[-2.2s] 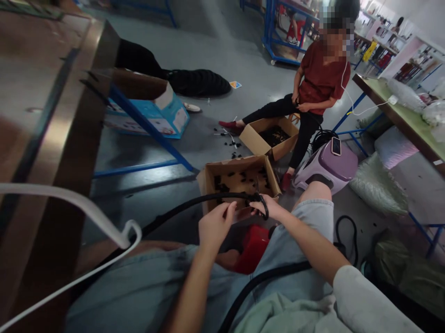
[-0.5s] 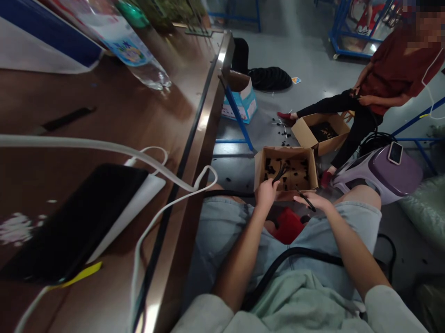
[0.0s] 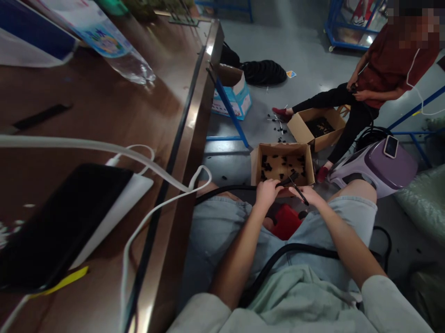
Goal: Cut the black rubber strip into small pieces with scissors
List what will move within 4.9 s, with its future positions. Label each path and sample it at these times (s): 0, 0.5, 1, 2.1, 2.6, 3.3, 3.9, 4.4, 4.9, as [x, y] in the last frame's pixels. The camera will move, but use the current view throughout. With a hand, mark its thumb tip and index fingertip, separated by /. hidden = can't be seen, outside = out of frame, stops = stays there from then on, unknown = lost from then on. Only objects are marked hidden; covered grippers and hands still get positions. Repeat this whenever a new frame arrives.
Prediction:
black-handled scissors: [298, 191] [291, 187] [289, 181] [290, 185] [292, 186] stops
left hand: [282, 186]/[280, 183] [274, 184]/[274, 181] [273, 178]/[273, 175] [275, 180]/[275, 177] [276, 180]/[272, 177] [277, 185]/[278, 180] [276, 183]/[278, 179] stops
right hand: [289, 189]/[296, 198] [281, 187]/[291, 195] [279, 184]/[288, 189] [281, 186]/[289, 190] [282, 185]/[290, 191] [284, 187]/[291, 196] [285, 189]/[290, 194] [285, 189]/[291, 194] [284, 186]/[291, 192]

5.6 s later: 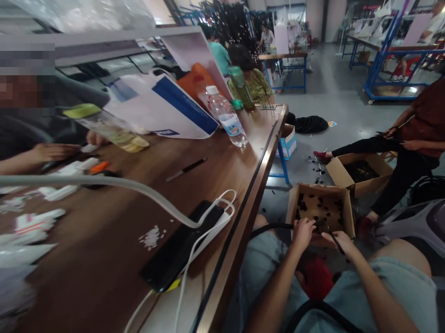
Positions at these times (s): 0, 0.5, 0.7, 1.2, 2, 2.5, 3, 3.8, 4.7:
black-handled scissors: [332, 235] [331, 234] [331, 234] [330, 232] [329, 230] [328, 231] [331, 228] [337, 225] [336, 228]
left hand: [314, 228]/[317, 224] [313, 225]/[316, 223] [313, 224]/[315, 224] [313, 223]/[316, 221] [312, 220]/[314, 227] [312, 222]/[313, 230] [314, 225]/[316, 228] [316, 231]/[312, 232] [321, 230]/[322, 227]
right hand: [321, 236]/[331, 243] [321, 232]/[327, 239] [321, 231]/[328, 241] [320, 228]/[324, 236] [321, 225]/[323, 238] [321, 225]/[321, 239] [323, 222]/[325, 233] [331, 220]/[328, 220] [327, 223]/[326, 224]

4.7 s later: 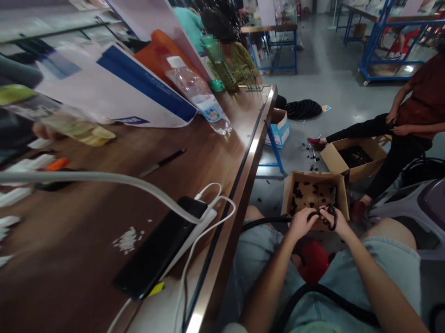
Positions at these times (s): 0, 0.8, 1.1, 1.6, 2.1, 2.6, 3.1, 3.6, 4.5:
black rubber strip: [273, 219] [275, 220] [275, 221] [276, 221] [275, 226] [281, 209] [277, 196] [274, 191] [279, 197]
black-handled scissors: [330, 213] [331, 215] [330, 216] [330, 215] [334, 211] [334, 209] [333, 217] [326, 227] [329, 223]
left hand: [315, 215]/[316, 213] [315, 216]/[317, 216] [316, 219]/[317, 216] [318, 221]/[319, 221] [313, 213]/[313, 221] [315, 208]/[317, 218] [304, 200]/[304, 201] [304, 199]/[303, 202] [311, 200]/[312, 208]
right hand: [321, 209]/[321, 209] [321, 216]/[320, 216] [321, 215]/[318, 218] [322, 215]/[323, 221] [323, 211]/[323, 213] [324, 207]/[325, 209] [321, 219]/[322, 220] [322, 235]/[326, 244] [326, 210]/[327, 237]

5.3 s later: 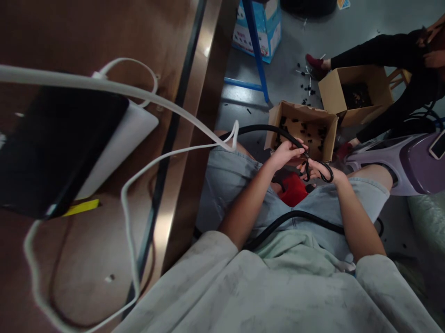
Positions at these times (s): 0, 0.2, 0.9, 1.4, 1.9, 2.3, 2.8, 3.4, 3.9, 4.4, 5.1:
left hand: [306, 151]/[303, 144] [307, 154]/[305, 141] [304, 146]/[301, 140] [308, 155]/[307, 148] [305, 148]/[304, 143] [306, 153]/[305, 150] [307, 156]/[306, 153] [307, 155]/[306, 152] [303, 147]/[305, 143] [306, 154]/[307, 152] [306, 153]/[307, 151]

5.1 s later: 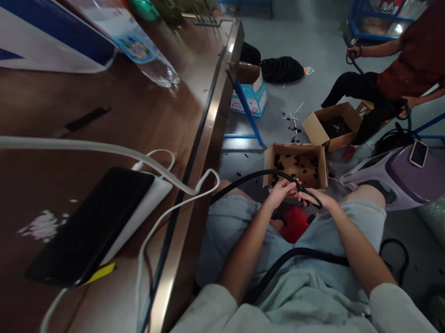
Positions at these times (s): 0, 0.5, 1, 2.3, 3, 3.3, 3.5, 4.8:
black rubber strip: [261, 172] [258, 172] [258, 168] [258, 176] [260, 181] [261, 178] [261, 177] [253, 192]
left hand: [297, 184]/[299, 181] [298, 186]/[297, 180] [291, 183]/[291, 180] [288, 174]/[292, 181] [289, 180]/[290, 176] stops

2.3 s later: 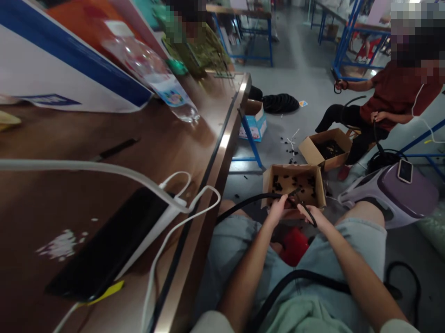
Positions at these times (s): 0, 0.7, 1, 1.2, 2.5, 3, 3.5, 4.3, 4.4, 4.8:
black rubber strip: [259, 196] [261, 201] [262, 198] [261, 197] [253, 213] [255, 210] [258, 208] [258, 199] stops
left hand: [288, 194]/[292, 200] [289, 199]/[290, 196] [290, 198]/[290, 196] [290, 197]/[291, 196] [288, 200]/[290, 196] [290, 200]/[291, 196] [290, 200]/[291, 198] [298, 205]/[297, 204] [299, 208]/[300, 206] [295, 207]/[297, 208]

